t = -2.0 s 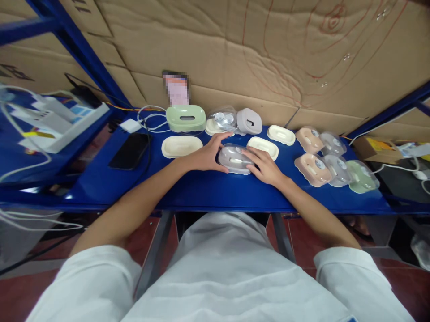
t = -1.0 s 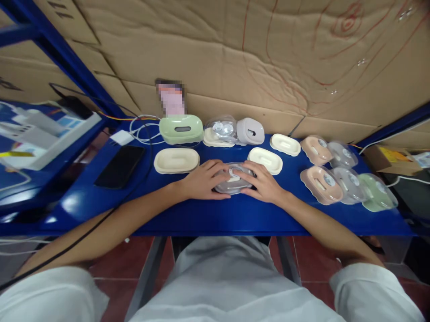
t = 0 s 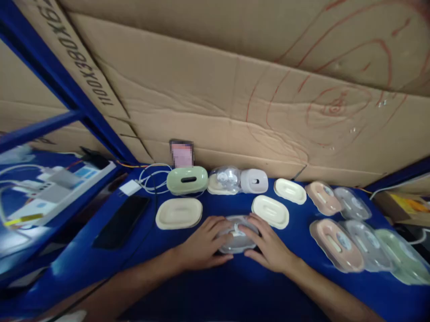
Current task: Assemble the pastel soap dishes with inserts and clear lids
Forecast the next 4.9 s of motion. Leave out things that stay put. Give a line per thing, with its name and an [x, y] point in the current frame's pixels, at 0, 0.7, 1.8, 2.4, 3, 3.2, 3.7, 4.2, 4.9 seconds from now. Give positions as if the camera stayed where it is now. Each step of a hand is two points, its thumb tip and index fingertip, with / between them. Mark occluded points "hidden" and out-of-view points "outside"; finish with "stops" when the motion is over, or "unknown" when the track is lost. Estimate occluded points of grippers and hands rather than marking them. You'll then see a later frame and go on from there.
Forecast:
grey soap dish with clear lid: [237, 234] [238, 229] [234, 238] [224, 245] [223, 243] [224, 243] [299, 193] [351, 187] [346, 202]
cream oval tray: [270, 211] [270, 211] [270, 211] [270, 211] [270, 211] [270, 211] [270, 211] [270, 211] [234, 223]
left hand: [232, 254]/[233, 236] [233, 254]/[235, 233] [232, 257]/[235, 236] [220, 267]/[218, 245] [221, 262]/[220, 240] [221, 260]/[220, 241] [214, 236]/[222, 232] [214, 228]/[221, 219] [217, 246]/[227, 239]
right hand: [244, 251]/[239, 227] [247, 246]/[241, 224] [247, 252]/[240, 228] [243, 260]/[232, 242] [243, 258]/[233, 237] [243, 257]/[235, 234] [306, 206]/[315, 185] [342, 195]/[374, 185] [253, 196]/[253, 182]

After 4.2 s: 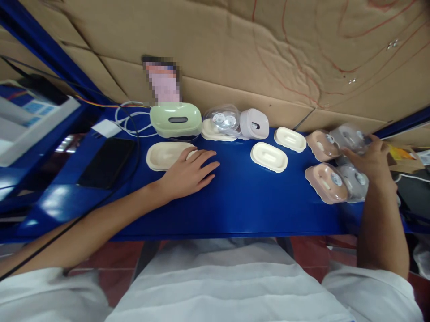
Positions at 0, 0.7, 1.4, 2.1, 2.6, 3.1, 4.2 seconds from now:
cream oval tray: [269, 157] [231, 172] hidden hidden hidden hidden hidden
lilac slotted soap dish insert: [255, 124] [253, 123] [229, 170] [231, 174] [229, 175] [228, 174] [230, 171]
clear lid with sticker: [224, 119] [224, 119] [224, 119] [223, 123] [229, 171] [227, 171] [230, 169]
left hand: [212, 173]/[218, 165] [215, 189]/[225, 183] [217, 189]/[221, 178] [217, 189]/[215, 180] [215, 187]/[222, 176] [214, 186]/[216, 173] [213, 182]/[218, 173]
right hand: [338, 148]/[372, 138] [253, 143]/[252, 130] [236, 186]/[226, 177] [220, 133]/[218, 114] [244, 185]/[238, 164] [238, 189]/[230, 170] [251, 168]/[244, 150]

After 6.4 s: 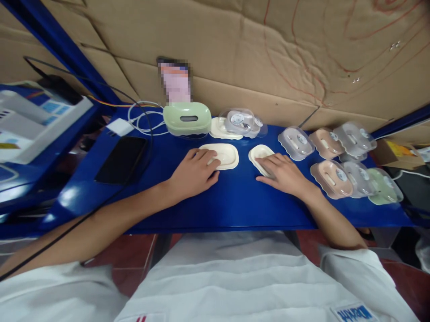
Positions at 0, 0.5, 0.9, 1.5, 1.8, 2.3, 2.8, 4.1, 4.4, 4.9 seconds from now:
cream oval tray: [220, 157] [230, 167] [232, 171] hidden hidden hidden hidden hidden hidden hidden
green slotted soap dish insert: [187, 118] [187, 118] [211, 115] [232, 167] [232, 166] [235, 169] [235, 167] [306, 134] [313, 131] [315, 132]
clear lid with sticker: [241, 121] [241, 121] [241, 121] [241, 121] [241, 121] [242, 120] [235, 163] [309, 133] [315, 129] [318, 129]
cream oval tray: [263, 158] [266, 157] [266, 157] [266, 157] [266, 157] [266, 157] [266, 157] [266, 157] [266, 157] [245, 174]
left hand: [217, 171]/[219, 166] [223, 178]/[223, 175] [223, 184]/[225, 181] [226, 185]/[227, 179] [225, 181]/[229, 180] [226, 184]/[231, 177] [226, 183]/[229, 168] [223, 180]/[228, 176] [224, 180]/[227, 177] [226, 185]/[233, 177]
right hand: [258, 175]/[256, 160] [227, 146]/[216, 135] [223, 135]/[217, 128] [236, 187]/[231, 177] [239, 186]/[231, 177] [244, 131]/[243, 113] [243, 183]/[237, 162] [299, 145]/[318, 133] [303, 140]/[322, 125] [247, 162]/[234, 154]

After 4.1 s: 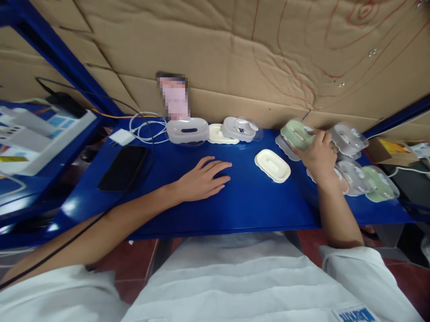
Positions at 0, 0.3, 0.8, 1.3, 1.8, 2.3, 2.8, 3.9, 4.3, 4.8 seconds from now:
clear lid with sticker: [302, 134] [307, 131] stops
cream oval tray: [272, 165] [272, 165] [242, 175] [236, 176] hidden hidden hidden hidden hidden hidden
lilac slotted soap dish insert: [239, 129] [239, 129] [239, 129] [239, 129] [232, 170] [234, 172] [236, 168] [234, 177] [234, 175] [270, 137]
clear lid with sticker: [253, 134] [253, 134] [253, 134] [253, 134] [253, 134] [253, 134] [266, 141] [236, 173] [235, 171] [271, 134]
left hand: [222, 184]/[227, 180] [222, 183]/[225, 180] [225, 188]/[232, 180] [224, 190]/[226, 182] [224, 188]/[229, 178] [223, 187]/[230, 179] [222, 180]/[228, 174] [227, 193]/[223, 178] [226, 190]/[225, 174] [215, 164]/[211, 149]
right hand: [295, 146]/[312, 134] [297, 142]/[315, 127] [244, 165]/[231, 158] [239, 138]/[239, 134] [234, 188]/[228, 179] [239, 192]/[229, 179] [267, 153]/[262, 141] [238, 194]/[229, 174] [238, 190]/[229, 170] [242, 155]/[234, 141]

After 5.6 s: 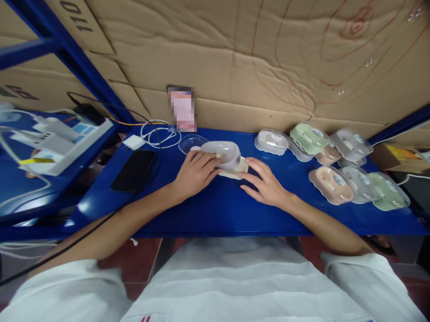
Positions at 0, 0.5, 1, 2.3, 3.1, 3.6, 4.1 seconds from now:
lilac slotted soap dish insert: [221, 155] [228, 166] [227, 170] [234, 174] [228, 174] [229, 171] [232, 170]
clear lid with sticker: [193, 144] [193, 144] [198, 149] [237, 165] [229, 169] [230, 168] [232, 166]
left hand: [220, 168]/[222, 162] [217, 173]/[227, 170] [204, 162]/[214, 158] [219, 176]/[214, 152] [223, 186]/[221, 173] [221, 182]/[227, 167] [223, 181]/[228, 164]
right hand: [243, 188]/[234, 175] [243, 183]/[236, 171] [244, 185]/[233, 179] [245, 190]/[243, 163] [243, 185]/[233, 169] [243, 183]/[233, 168] [244, 179]/[236, 162]

